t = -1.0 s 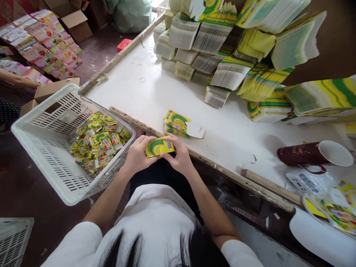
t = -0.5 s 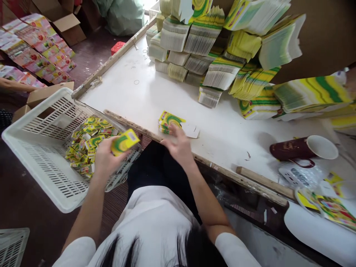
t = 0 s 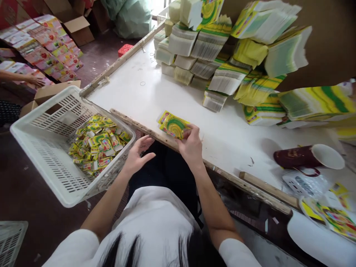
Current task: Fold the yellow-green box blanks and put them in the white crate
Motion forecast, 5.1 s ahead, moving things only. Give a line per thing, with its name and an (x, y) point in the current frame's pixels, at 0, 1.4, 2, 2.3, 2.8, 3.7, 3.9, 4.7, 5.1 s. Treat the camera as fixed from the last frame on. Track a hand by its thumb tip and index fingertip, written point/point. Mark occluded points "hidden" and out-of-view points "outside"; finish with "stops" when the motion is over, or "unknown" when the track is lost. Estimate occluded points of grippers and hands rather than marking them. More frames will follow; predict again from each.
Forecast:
yellow-green box blank: (176, 126) (158, 145) (162, 153) (163, 154) (156, 149) (155, 146) (155, 148) hidden hidden
yellow-green box blank: hidden (181, 127) (181, 127) (181, 127) (181, 127) (181, 127) (181, 127) (180, 124) (145, 143)
left hand: (155, 153)/(150, 136) (165, 157)/(155, 133) (161, 162)/(158, 147) (159, 163)/(161, 149) (155, 155)/(153, 142) (150, 144)/(144, 133) (150, 144)/(144, 133) (121, 142)/(115, 136) (142, 138)/(154, 132)
right hand: (176, 140)/(183, 127) (166, 155)/(175, 142) (166, 152)/(161, 146) (160, 153)/(158, 145) (164, 152)/(165, 136) (164, 153)/(161, 147) (163, 155)/(161, 149) (184, 135)/(186, 124) (153, 159)/(159, 140)

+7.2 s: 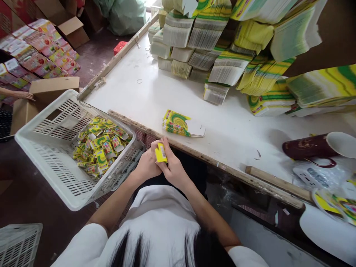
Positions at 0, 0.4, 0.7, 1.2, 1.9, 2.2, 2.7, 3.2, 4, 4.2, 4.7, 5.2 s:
yellow-green box blank: (160, 153) (155, 146) (155, 147) (156, 145) hidden hidden hidden hidden hidden hidden hidden hidden
yellow-green box blank: (181, 123) (181, 123) (181, 123) (181, 123) (176, 122) (140, 144) (156, 146) (158, 147) (163, 155) (164, 154) (158, 148) (161, 152)
left hand: (163, 160)/(165, 146) (153, 147)/(145, 140) (149, 144)/(141, 138) (151, 144)/(146, 136) (133, 144)/(127, 137) (134, 136)/(147, 136) (140, 148)/(144, 135) (166, 158)/(156, 136) (164, 162)/(161, 149) (163, 162)/(163, 148) (158, 156)/(155, 143) (161, 162)/(161, 146)
right hand: (157, 159)/(162, 137) (166, 151)/(169, 134) (167, 155)/(161, 150) (164, 149)/(167, 132) (180, 131)/(185, 121) (148, 165)/(154, 146) (170, 150)/(166, 149) (167, 158)/(172, 146) (163, 151)/(162, 146) (162, 153)/(160, 139) (164, 155)/(160, 140) (166, 161)/(161, 156)

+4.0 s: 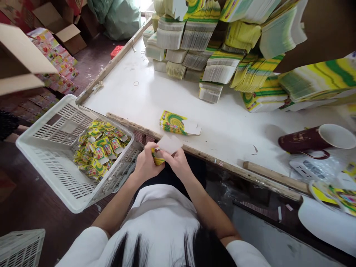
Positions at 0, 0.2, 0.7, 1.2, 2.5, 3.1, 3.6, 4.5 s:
yellow-green box blank: (161, 154) (161, 153) (156, 147) (158, 151) hidden hidden hidden hidden
yellow-green box blank: (177, 123) (177, 123) (177, 123) (177, 123) (147, 142) (152, 143) (158, 145) (161, 151)
left hand: (162, 161)/(158, 148) (161, 161)/(160, 147) (156, 155)/(152, 142) (159, 161)/(158, 146) (147, 139)/(154, 132) (145, 144)/(147, 139) (164, 157)/(157, 138) (160, 159)/(158, 140)
right hand: (159, 149)/(159, 145) (159, 152)/(158, 139) (161, 154)/(157, 140) (164, 160)/(159, 155) (157, 152)/(162, 142) (165, 147)/(164, 147) (171, 149)/(184, 133) (167, 153)/(162, 136)

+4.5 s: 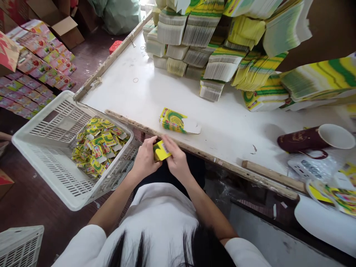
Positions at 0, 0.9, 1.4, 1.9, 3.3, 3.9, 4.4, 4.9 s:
yellow-green box blank: (161, 150) (118, 138) hidden hidden hidden hidden hidden hidden
yellow-green box blank: (177, 122) (177, 122) (157, 129) (149, 140) (159, 149) (154, 147) (100, 148) (100, 148)
yellow-green box blank: hidden hidden (176, 122) (176, 122) (176, 122) (176, 122) (174, 121) (143, 142)
left hand: (160, 157)/(158, 139) (127, 147)/(111, 135) (158, 149)/(155, 133) (143, 140)/(148, 134) (157, 157)/(156, 144) (155, 153)/(150, 140) (145, 151)/(139, 140) (133, 135)/(147, 136)
right hand: (167, 151)/(162, 135) (170, 134)/(176, 118) (166, 140)/(174, 129) (156, 151)/(157, 145) (163, 153)/(162, 137) (157, 152)/(157, 134) (180, 132)/(183, 119) (149, 158)/(152, 144)

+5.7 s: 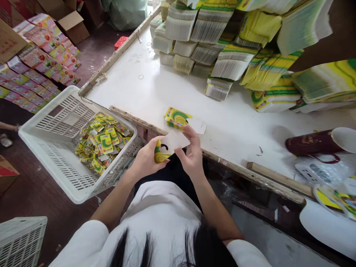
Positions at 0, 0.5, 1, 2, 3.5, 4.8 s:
yellow-green box blank: (164, 148) (160, 153) (159, 147) (109, 140) stops
yellow-green box blank: (181, 119) (181, 119) (181, 119) (174, 118) (167, 153) (159, 148)
left hand: (168, 160)/(165, 137) (166, 159)/(164, 140) (161, 156)/(157, 141) (164, 152)/(155, 133) (168, 158)/(169, 142) (160, 156)/(158, 140)
right hand: (174, 148)/(185, 126) (161, 154)/(156, 138) (169, 153)/(161, 147) (178, 133)/(185, 123) (167, 150)/(158, 140) (162, 158)/(156, 153)

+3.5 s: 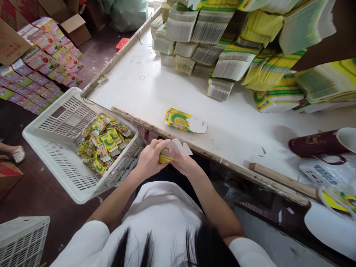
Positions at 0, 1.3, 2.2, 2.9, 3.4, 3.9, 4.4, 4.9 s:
yellow-green box blank: (168, 154) (160, 148) (111, 139) stops
yellow-green box blank: (183, 121) (183, 121) (179, 119) (147, 140) (162, 144) (166, 153) (165, 152) (162, 148)
left hand: (169, 159)/(170, 142) (161, 156)/(159, 141) (123, 142)/(110, 131) (135, 139)/(151, 136) (155, 159)/(146, 125) (167, 161)/(167, 143) (165, 160)/(166, 143) (164, 154)/(159, 142)
right hand: (168, 150)/(159, 141) (163, 158)/(157, 153) (187, 128)/(187, 120) (151, 161)/(155, 143) (174, 146)/(163, 146) (166, 149)/(155, 140) (168, 151)/(164, 136) (172, 153)/(169, 150)

